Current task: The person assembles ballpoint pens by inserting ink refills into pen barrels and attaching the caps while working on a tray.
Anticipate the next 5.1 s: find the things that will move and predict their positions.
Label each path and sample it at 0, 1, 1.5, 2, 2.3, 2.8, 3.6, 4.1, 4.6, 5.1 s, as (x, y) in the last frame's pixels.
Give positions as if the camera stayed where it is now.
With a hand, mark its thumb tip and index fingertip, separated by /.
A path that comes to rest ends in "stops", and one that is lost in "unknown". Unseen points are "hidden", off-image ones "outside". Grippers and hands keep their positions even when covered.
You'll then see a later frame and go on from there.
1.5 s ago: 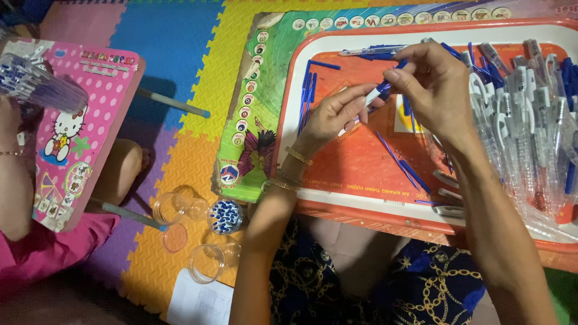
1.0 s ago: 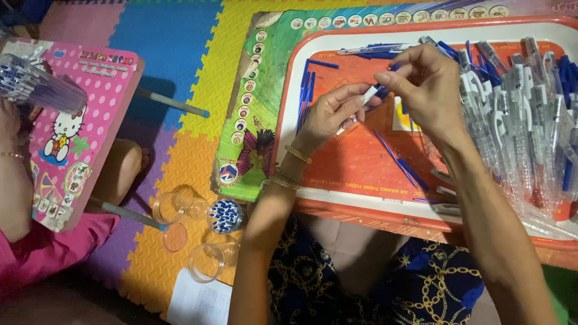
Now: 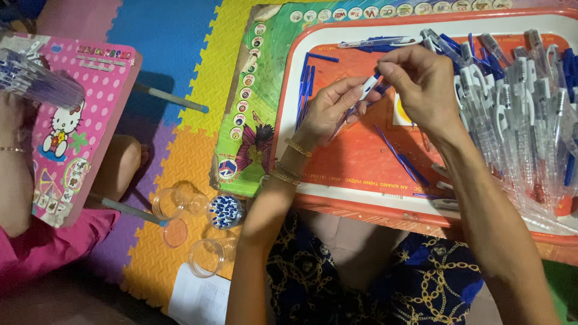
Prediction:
clear pen barrel with white clip: (356, 103) (355, 108) (356, 106) (349, 113) (356, 110) stops
blue pen plunger tube: (377, 75) (375, 74) (376, 75) (377, 76) (378, 76) (378, 77) (387, 75) (395, 69) (390, 74) (378, 78)
right hand: (382, 65)/(381, 62) (378, 65)/(376, 69) (382, 61)/(380, 69) (372, 71)/(374, 79) (372, 65)/(379, 69) (378, 62)/(382, 70) (395, 47)/(403, 59) (415, 38)/(411, 44) (402, 48)/(406, 50) (380, 63)/(386, 62)

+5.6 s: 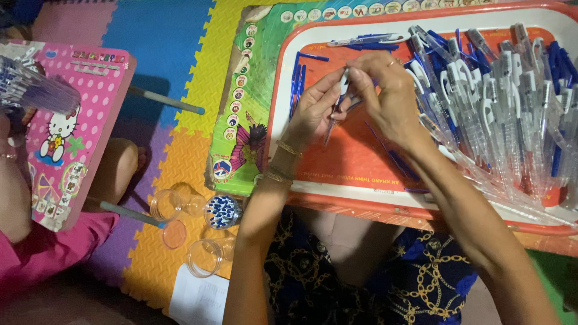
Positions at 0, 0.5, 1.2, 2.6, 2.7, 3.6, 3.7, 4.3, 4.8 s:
clear pen barrel with white clip: (337, 108) (343, 106) (345, 103) (347, 99) (350, 96) (354, 103) (354, 103) (354, 103) (343, 100)
blue pen plunger tube: (362, 72) (361, 69) hidden hidden hidden (384, 61) (384, 62) (383, 62) hidden
left hand: (341, 89)/(350, 67) (346, 90)/(361, 76) (350, 83)/(358, 70) (357, 75)/(367, 65) (359, 77)/(369, 66) (363, 84)/(377, 62) (363, 85)/(375, 62) (361, 86)/(375, 70) (352, 77)/(364, 67)
right hand: (354, 70)/(350, 68) (364, 62)/(361, 54) (362, 64)/(362, 56) (368, 63)/(366, 63) (371, 58)/(369, 58) (396, 38)/(390, 44) (396, 37)/(393, 42) (391, 38)/(394, 42) (362, 62)/(363, 63)

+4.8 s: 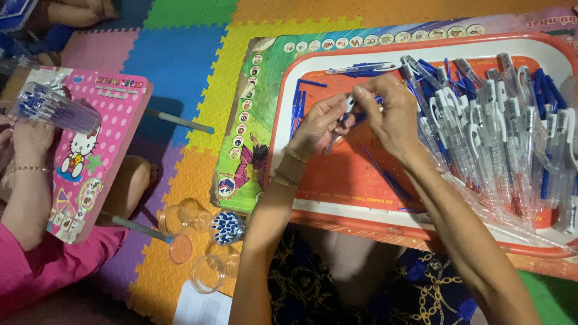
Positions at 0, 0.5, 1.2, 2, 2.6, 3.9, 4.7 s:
clear pen barrel with white clip: (340, 123) (346, 120) (350, 122) (358, 123) (358, 124) (364, 123) (356, 126)
blue pen plunger tube: hidden hidden (377, 94) (402, 88) (395, 93) (385, 98) (369, 81)
left hand: (349, 102)/(360, 93) (352, 104)/(359, 96) (353, 109)/(371, 94) (363, 119)/(376, 100) (364, 118)/(379, 101) (367, 114)/(380, 98) (361, 107)/(366, 77)
right hand: (356, 90)/(358, 90) (361, 84)/(363, 83) (384, 78)/(389, 78) (423, 60)/(429, 68) (408, 72)/(412, 69) (390, 86)/(398, 82) (390, 88)/(387, 75)

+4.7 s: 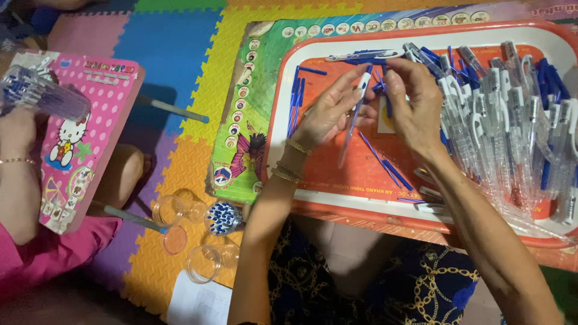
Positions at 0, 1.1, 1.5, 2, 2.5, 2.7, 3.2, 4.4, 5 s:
clear pen barrel with white clip: (355, 116) (354, 131) (361, 131) (290, 108) (184, 231) (204, 229) hidden hidden hidden
blue pen plunger tube: (369, 69) (363, 87) (369, 86) (274, 73) (174, 228) hidden hidden hidden hidden
blue ink refill: (378, 158) (378, 158) (378, 158) (378, 158) (378, 158) (378, 158) hidden (384, 107) (386, 110)
left hand: (361, 95)/(367, 65) (364, 111)/(366, 88) (367, 113)/(371, 80) (295, 103)/(284, 83) (192, 227)/(179, 224) (211, 224)/(200, 224) (207, 218)/(198, 205) (363, 144)/(365, 144) (359, 141)/(362, 135)
right hand: (392, 75)/(389, 62) (374, 89)/(369, 102) (388, 80)/(379, 73) (389, 80)/(380, 73) (367, 97)/(368, 110) (372, 94)/(375, 112) (361, 138)/(378, 142) (385, 105)/(385, 117) (372, 115)/(377, 114)

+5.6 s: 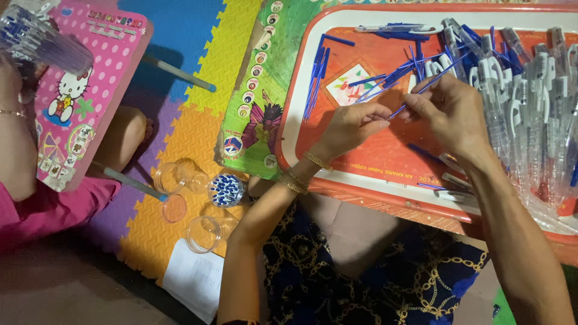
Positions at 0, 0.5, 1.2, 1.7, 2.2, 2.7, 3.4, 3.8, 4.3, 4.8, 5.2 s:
blue ink refill: (426, 88) (418, 93) (374, 59) (396, 78) (434, 91) (395, 92) (397, 102) (380, 70) (353, 20) (362, 14) (404, 51)
clear pen barrel with white clip: hidden hidden hidden (437, 75) (497, 48) (446, 121) (443, 125) (422, 89) (407, 92) stops
left hand: (386, 123)/(389, 118) (387, 122)/(390, 116) (378, 71)/(379, 65) (396, 90)/(399, 84) (411, 115)/(417, 110) (386, 89)/(394, 82) (393, 103)/(399, 97) (399, 113)/(404, 103) (376, 58)/(373, 47) (388, 58)/(386, 48) (411, 77)/(412, 48)
right hand: (405, 94)/(412, 96) (415, 87)/(415, 96) (431, 96)/(440, 105) (435, 96)/(428, 92) (456, 64)/(453, 70) (417, 105)/(417, 115) (415, 112)/(422, 133) (411, 105)/(416, 126) (402, 107)/(405, 90) (399, 105)/(402, 92) (396, 106)/(399, 92)

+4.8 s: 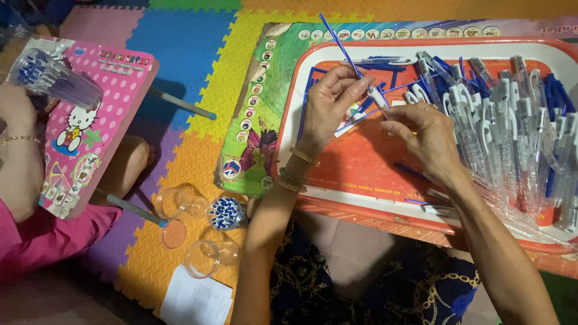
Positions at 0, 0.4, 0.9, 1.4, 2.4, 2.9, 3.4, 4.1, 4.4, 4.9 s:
blue ink refill: (341, 50) (381, 78) (328, 90) hidden hidden hidden hidden hidden hidden hidden
clear pen barrel with white clip: (387, 111) (390, 112) (328, 85) (333, 89) (350, 101) (357, 103) (354, 105) (356, 106) (360, 107) (372, 108)
blue pen plunger tube: hidden hidden hidden hidden hidden (389, 135) (389, 114) (393, 96) (406, 88) (418, 79)
left hand: (366, 85)/(365, 76) (389, 100)/(388, 76) (327, 68)/(324, 47) (336, 78)/(342, 62) (374, 98)/(376, 93) (370, 94)/(377, 93) (365, 91)/(373, 81) (378, 106)/(381, 102) (371, 101)/(389, 93) (373, 105)/(387, 101)
right hand: (382, 124)/(384, 113) (379, 126)/(381, 113) (377, 101)/(376, 100) (365, 106)/(363, 101) (382, 98)/(391, 75) (391, 91)/(393, 86) (391, 127)/(390, 117) (405, 88)/(402, 87) (424, 79)/(420, 76) (437, 72)/(434, 66)

